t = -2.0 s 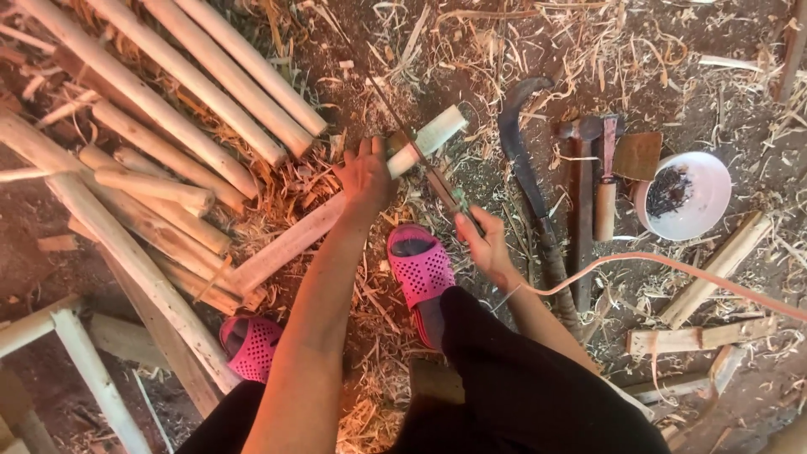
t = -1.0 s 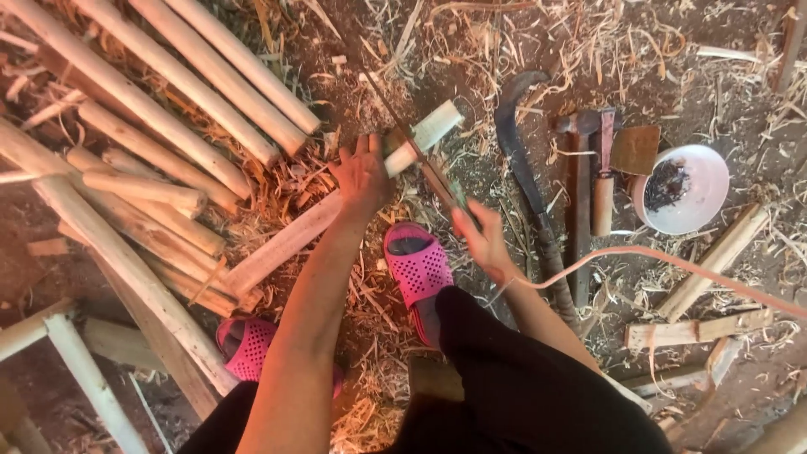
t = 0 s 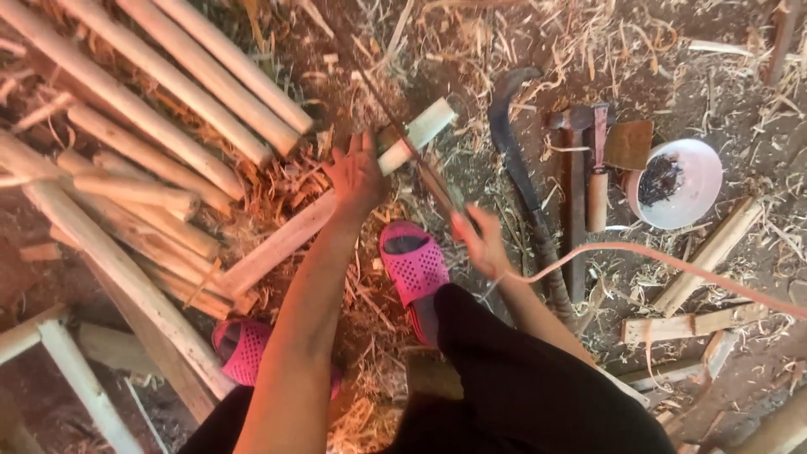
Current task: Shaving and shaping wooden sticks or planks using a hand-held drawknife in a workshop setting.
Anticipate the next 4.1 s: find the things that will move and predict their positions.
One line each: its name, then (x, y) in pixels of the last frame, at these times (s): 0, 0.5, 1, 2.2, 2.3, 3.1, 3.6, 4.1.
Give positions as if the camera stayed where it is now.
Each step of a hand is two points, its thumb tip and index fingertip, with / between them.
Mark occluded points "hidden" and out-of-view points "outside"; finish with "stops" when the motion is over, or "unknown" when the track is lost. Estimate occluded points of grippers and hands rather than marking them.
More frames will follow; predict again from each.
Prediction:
hand saw with wooden handle: (401, 130) (402, 137) (405, 144) (408, 133) (395, 117) (493, 121) (494, 128) (489, 132)
short pale wooden peg: (377, 166) (377, 167) (378, 170) (383, 164) (380, 162) (371, 185) (379, 241) (403, 230)
short dark wooden peg: (385, 139) (384, 140) (384, 143) (389, 139) (386, 137) (379, 156) (404, 220) (427, 231)
left hand: (382, 175)/(366, 140) (384, 178)/(368, 137) (379, 166)/(370, 136) (378, 168)/(374, 137) (376, 168)/(375, 139) (382, 194)/(369, 148) (412, 263)/(420, 227) (424, 218)/(443, 230)
right hand: (453, 214)/(454, 238) (454, 221)/(456, 243) (461, 221)/(462, 246) (457, 216)/(457, 241) (446, 201)/(449, 226) (546, 220)/(531, 234) (543, 215)/(532, 224) (484, 183)/(473, 181)

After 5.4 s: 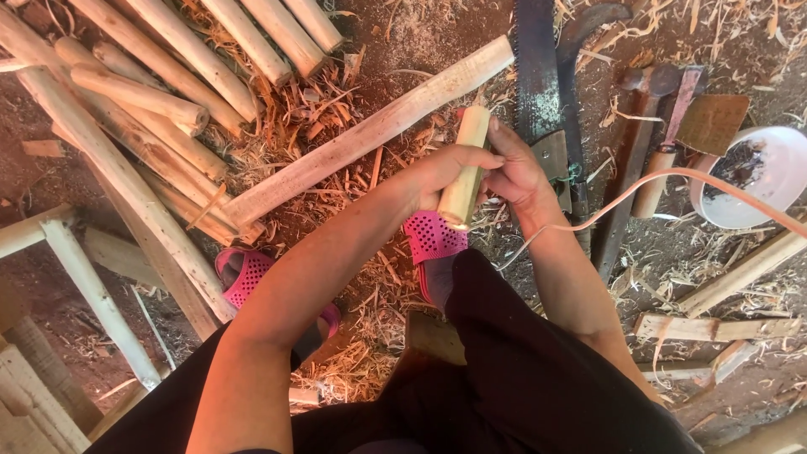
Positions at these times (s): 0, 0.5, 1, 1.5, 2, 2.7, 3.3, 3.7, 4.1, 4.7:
hand saw with wooden handle: (538, 82) (538, 82) (538, 82) (538, 82) (538, 82) (550, 81) (550, 71) (541, 97) (474, 78) (469, 97)
short pale wooden peg: (464, 166) (459, 161) (440, 145) (438, 164) (382, 214) (418, 114) (419, 108) (410, 112) (409, 104) (409, 106)
short dark wooden peg: (480, 177) (479, 172) (464, 145) (444, 131) (397, 246) hidden hidden hidden hidden hidden
left hand: (500, 159)/(487, 172) (498, 156)/(498, 170) (463, 113)/(484, 143) (479, 149)/(460, 134) (408, 241)/(402, 246) (433, 133)/(426, 100) (447, 121)/(421, 96) (436, 135)/(407, 97) (429, 134)/(404, 97) (431, 119)/(406, 92)
right hand: (491, 124)/(469, 122) (494, 111)/(477, 98) (499, 138)/(489, 113) (427, 214)/(460, 140) (415, 220)/(399, 206) (552, 222)/(582, 221) (535, 209)/(554, 207) (553, 208)/(536, 223) (525, 219)/(507, 238) (515, 212)/(503, 228)

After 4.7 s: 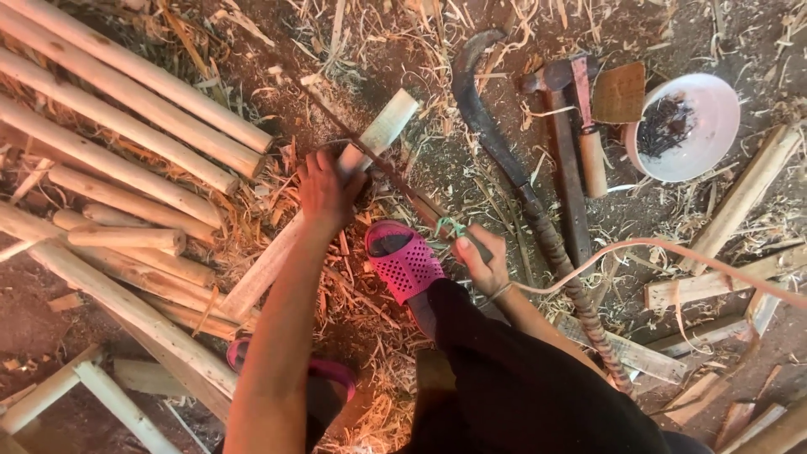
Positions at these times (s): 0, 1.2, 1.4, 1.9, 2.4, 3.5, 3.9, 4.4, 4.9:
hand saw with wooden handle: (372, 156) (386, 170) (363, 142) (386, 168) (377, 156) (377, 162) (366, 157) (377, 144) (390, 145)
left hand: (365, 175)/(333, 160) (342, 171)/(333, 151) (340, 166)/(334, 149) (346, 170)/(336, 150) (342, 168)/(336, 152) (341, 160)/(336, 145) (339, 161)/(333, 143) (348, 172)/(334, 147) (362, 192)/(344, 157)
right hand: (455, 237)/(452, 254) (460, 235)/(460, 262) (441, 213)/(444, 239) (474, 237)/(474, 265) (465, 223)/(459, 251) (457, 239)/(464, 260) (461, 242)/(461, 269) (489, 236)/(479, 259) (498, 236)/(488, 240)

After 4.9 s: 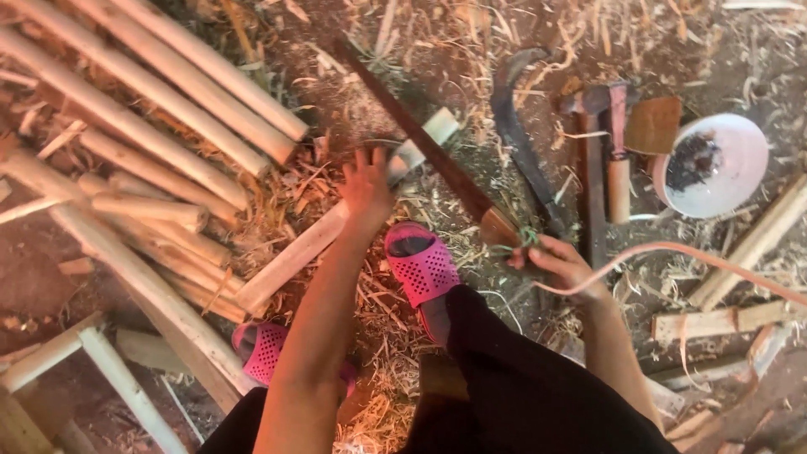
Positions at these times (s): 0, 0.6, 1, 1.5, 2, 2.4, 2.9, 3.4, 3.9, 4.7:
hand saw with wooden handle: (431, 149) (429, 146) (420, 136) (403, 145) (401, 140) (437, 143) (449, 149) (449, 140) (449, 146) (455, 148)
short pale wooden peg: (383, 175) (362, 182) (374, 180) (377, 175) (381, 168) (276, 142) (271, 146) (303, 194) (354, 248) (388, 170)
long peeled wooden pole: (195, 73) (195, 73) (195, 73) (195, 73) (195, 73) (195, 73) (195, 73) (192, 72) (252, 67) (337, 46)
left hand: (393, 192)/(380, 155) (378, 181)/(361, 164) (402, 182)/(379, 164) (387, 183)/(374, 164) (381, 169)/(381, 163) (304, 145)/(269, 142) (287, 147)/(257, 138) (327, 177)/(306, 171) (387, 230)/(362, 205) (415, 173)/(379, 157)
right hand: (524, 250)/(513, 253) (474, 250)/(502, 254) (468, 240)/(490, 231) (461, 246)/(480, 243) (463, 240)/(483, 241) (475, 231)/(493, 234) (497, 256)/(518, 233) (499, 260)/(512, 247) (495, 260)/(505, 246) (526, 256)/(528, 258)

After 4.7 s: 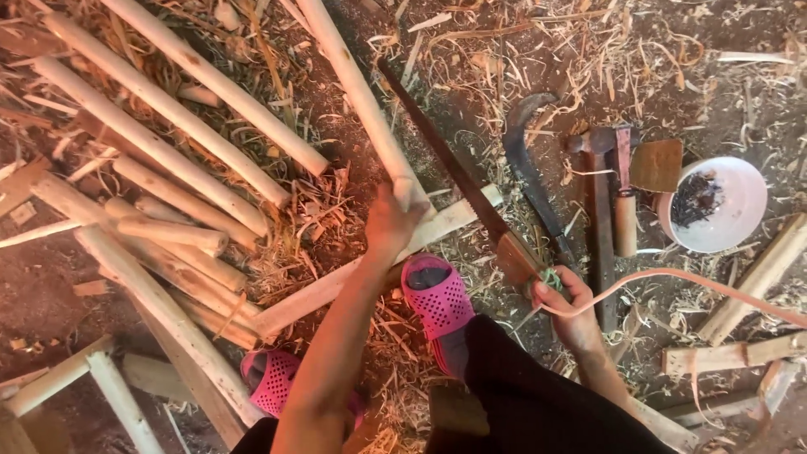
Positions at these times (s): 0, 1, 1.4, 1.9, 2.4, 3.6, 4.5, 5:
hand saw with wooden handle: (464, 183) (431, 165) (424, 171) (418, 156) (429, 181) (426, 177) (417, 160) (429, 181)
short pale wooden peg: (400, 202) (393, 193) (395, 184) (395, 181) (388, 184) (395, 182) stops
long peeled wooden pole: (356, 91) (362, 83) (371, 92) (378, 100) (377, 93) (371, 105) stops
left hand: (425, 205)/(391, 190) (404, 204)/(396, 186) (405, 195)/(397, 181) (399, 193)/(393, 177) (399, 191)/(389, 177) (397, 192)/(393, 181) (403, 196)/(393, 183) (396, 194)/(394, 180)
right hand: (533, 285)/(535, 287) (495, 277)/(495, 281) (488, 273)/(484, 282) (476, 248)/(476, 267) (484, 265)/(484, 288) (485, 267)/(485, 293) (474, 252)/(475, 278) (486, 274)/(486, 295)

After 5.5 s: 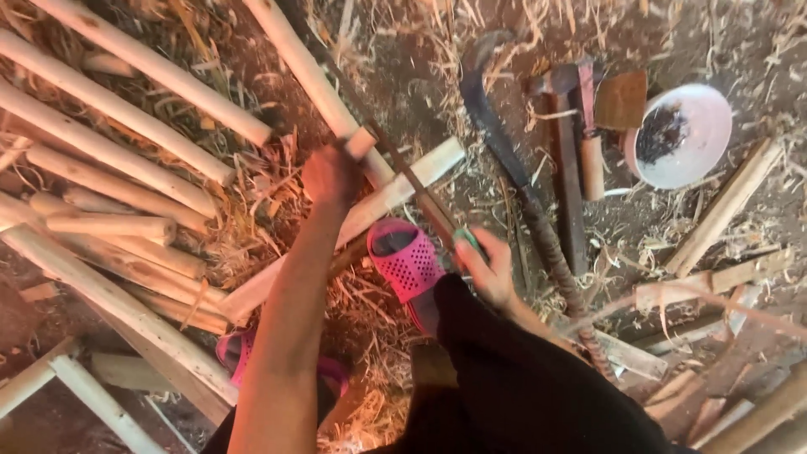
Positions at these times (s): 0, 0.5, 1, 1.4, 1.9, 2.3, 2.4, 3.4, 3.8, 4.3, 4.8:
hand saw with wooden handle: (388, 149) (373, 132) (363, 124) (374, 149) (378, 157) (395, 168) (385, 151) (386, 172) (357, 130) (424, 127) (403, 128)
short pale wooden peg: (349, 151) (352, 158) (353, 159) (352, 164) (348, 167) (351, 158) (351, 155) (350, 165) (340, 182) (362, 153) (372, 184)
long peeled wooden pole: (309, 73) (308, 75) (306, 72) (303, 76) (300, 82) (310, 79) (311, 80) (309, 83) (312, 93) (322, 84) (314, 93)
left hand: (354, 165)/(350, 150) (362, 169)/(352, 154) (363, 172)/(352, 157) (361, 176)/(352, 163) (355, 173)/(351, 159) (359, 171)/(349, 158) (359, 170)/(350, 156) (353, 168)/(350, 159) (344, 184)/(339, 173) (390, 155)/(358, 160) (396, 188)/(367, 188)
right hand: (453, 237)/(454, 262) (437, 222)/(439, 249) (429, 220)/(434, 245) (440, 235)/(444, 259) (446, 246)/(449, 269) (455, 256)/(459, 278) (445, 241)/(451, 264) (443, 253)/(452, 271) (457, 217)/(453, 236) (490, 232)/(496, 219) (461, 242)/(469, 227)

